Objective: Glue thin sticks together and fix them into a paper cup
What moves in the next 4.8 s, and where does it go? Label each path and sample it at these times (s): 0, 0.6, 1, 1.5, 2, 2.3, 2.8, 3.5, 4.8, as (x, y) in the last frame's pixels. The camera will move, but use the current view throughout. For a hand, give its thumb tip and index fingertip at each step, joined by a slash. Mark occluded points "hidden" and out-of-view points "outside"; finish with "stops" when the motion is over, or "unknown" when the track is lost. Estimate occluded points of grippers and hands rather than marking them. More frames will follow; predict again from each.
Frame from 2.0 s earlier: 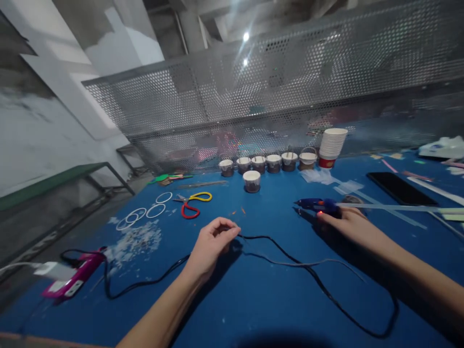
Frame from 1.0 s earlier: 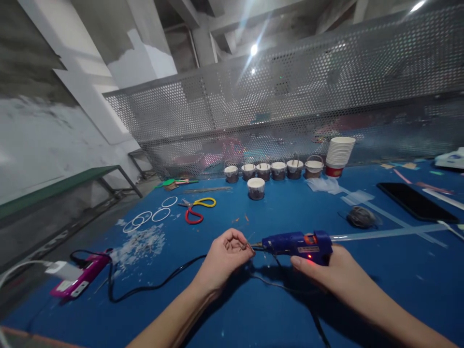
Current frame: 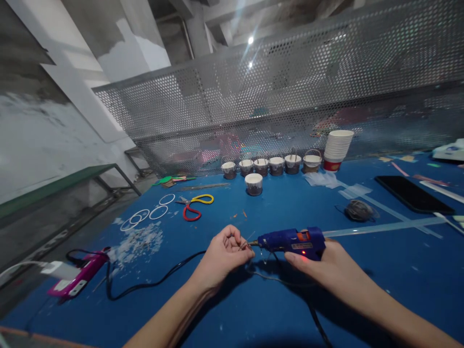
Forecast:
blue hot glue gun: (294, 241) (295, 241) (293, 242) (294, 246) (293, 243) (293, 246) (292, 243) (291, 245) (302, 220)
gray piece of string: (272, 278) (272, 279) (272, 278) (272, 278) (273, 278) (273, 278) (273, 279) (272, 278) (342, 282)
right hand: (286, 254)/(281, 257) (286, 253)/(283, 259) (287, 254)/(281, 258) (286, 256)/(281, 262) (286, 255)/(281, 259) (287, 258)/(280, 263) (286, 255)/(278, 258) (285, 256)/(280, 261) (249, 251)/(251, 254)

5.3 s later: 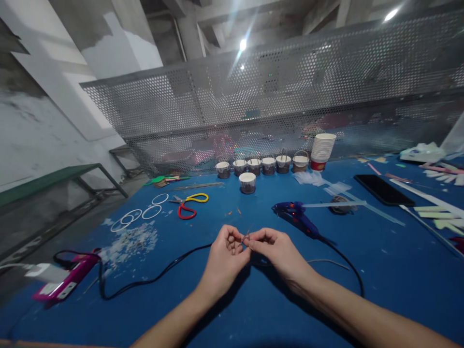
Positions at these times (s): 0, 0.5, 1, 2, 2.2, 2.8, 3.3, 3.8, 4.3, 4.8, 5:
gray piece of string: (323, 261) (259, 258) (255, 261) (262, 265) stops
left hand: (251, 246)/(239, 240) (247, 238)/(241, 241) (245, 240)/(241, 250) (248, 241)/(242, 247) (249, 240)/(245, 249) (250, 244)/(249, 248) (249, 243)/(247, 256) (249, 245)/(251, 250) (250, 241)/(249, 255) (252, 245)/(249, 248) (248, 237)/(245, 243)
right hand: (246, 241)/(248, 242) (255, 236)/(255, 236) (258, 234)/(257, 241) (260, 235)/(257, 242) (262, 236)/(258, 242) (262, 234)/(260, 241) (261, 235)/(259, 242) (261, 234)/(260, 243) (260, 235)/(260, 245) (260, 235)/(259, 245) (260, 240)/(257, 246)

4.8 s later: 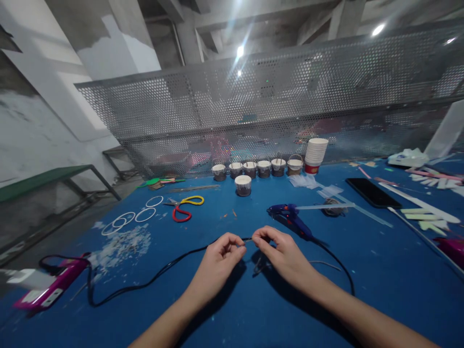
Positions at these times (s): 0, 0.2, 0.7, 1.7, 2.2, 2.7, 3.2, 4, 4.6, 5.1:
blue hot glue gun: (286, 214) (286, 214) (286, 214) (281, 228) stops
thin stick: (246, 240) (245, 239) (226, 265) stops
gray piece of string: (258, 267) (259, 268) (254, 258) (272, 269) stops
left hand: (246, 247)/(244, 250) (243, 239)/(240, 245) (238, 237)/(232, 241) (246, 238)/(240, 241) (246, 238)/(240, 241) (246, 238)/(241, 241) stops
right hand: (255, 237)/(254, 247) (255, 242)/(252, 248) (250, 256)/(248, 261) (277, 232)/(282, 261) (278, 230)/(284, 262) (279, 230)/(288, 262) (280, 231)/(291, 262) stops

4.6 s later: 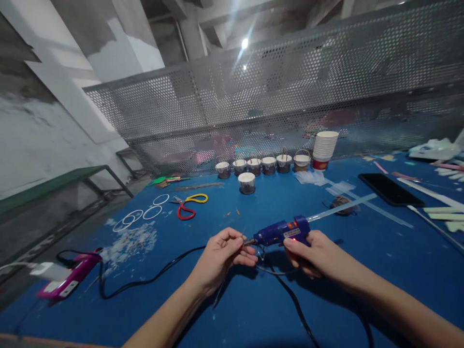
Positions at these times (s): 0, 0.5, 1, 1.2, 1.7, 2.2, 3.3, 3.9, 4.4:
blue hot glue gun: (284, 232) (284, 228) (283, 230) (285, 234) (292, 215) (296, 211) stops
thin stick: (228, 268) (228, 268) (228, 268) (227, 268) (228, 267) (235, 244) (251, 244) stops
gray piece of string: (276, 273) (276, 273) (276, 272) (276, 272) (281, 273) (282, 266) (264, 263) stops
left hand: (246, 237)/(244, 241) (245, 237)/(244, 242) (246, 238)/(246, 243) (246, 238)/(245, 242) (245, 236)/(244, 241) (243, 235)/(243, 240) (244, 248)/(246, 254) stops
right hand: (278, 236)/(294, 264) (280, 235)/(295, 261) (278, 236)/(296, 260) (280, 242)/(299, 265) (289, 217)/(292, 245) (308, 218)/(318, 224) (260, 248)/(261, 256) (261, 243)/(261, 250) (261, 241)/(262, 248)

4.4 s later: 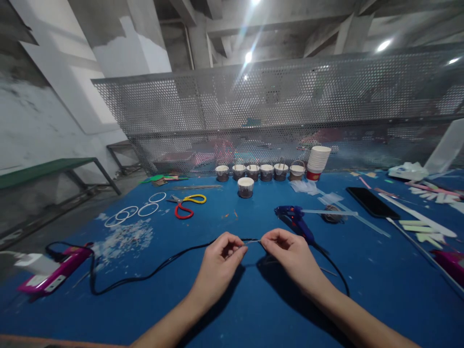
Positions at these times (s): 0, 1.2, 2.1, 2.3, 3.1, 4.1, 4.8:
thin stick: (252, 242) (252, 240) (253, 239) (252, 240) (256, 237) (257, 236) (250, 231)
left hand: (246, 247)/(244, 252) (245, 243)/(245, 254) (245, 243)/(246, 257) (249, 247)/(245, 250) (250, 241)/(251, 251) (254, 239)/(254, 250) (254, 231)/(250, 240)
right hand: (262, 240)/(262, 247) (262, 239)/(261, 245) (261, 238)/(260, 245) (261, 239)/(259, 246) (263, 236)/(262, 243) (265, 235)/(262, 240) (269, 246)/(270, 254)

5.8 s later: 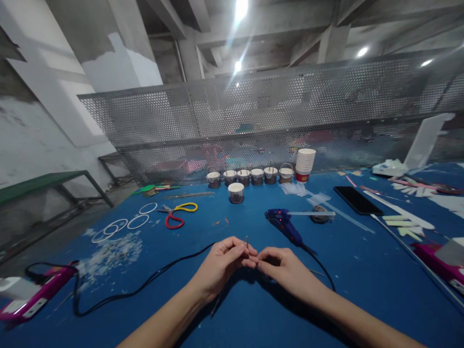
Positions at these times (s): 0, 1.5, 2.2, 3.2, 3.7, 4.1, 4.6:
blue hot glue gun: (281, 217) (281, 217) (281, 217) (281, 217) (279, 230) (272, 246) (274, 246)
thin stick: (232, 272) (249, 244) (248, 243) (225, 275) (237, 233) stops
left hand: (247, 244)/(250, 254) (247, 246)/(247, 254) (250, 246)/(244, 254) (246, 243)/(238, 247) (241, 237)/(238, 242) stops
right hand: (255, 261)/(254, 270) (254, 245)/(255, 251) (253, 246)/(253, 251) (287, 227)/(293, 226) (275, 237)/(276, 244) (267, 253)/(268, 256) (267, 254)/(268, 255)

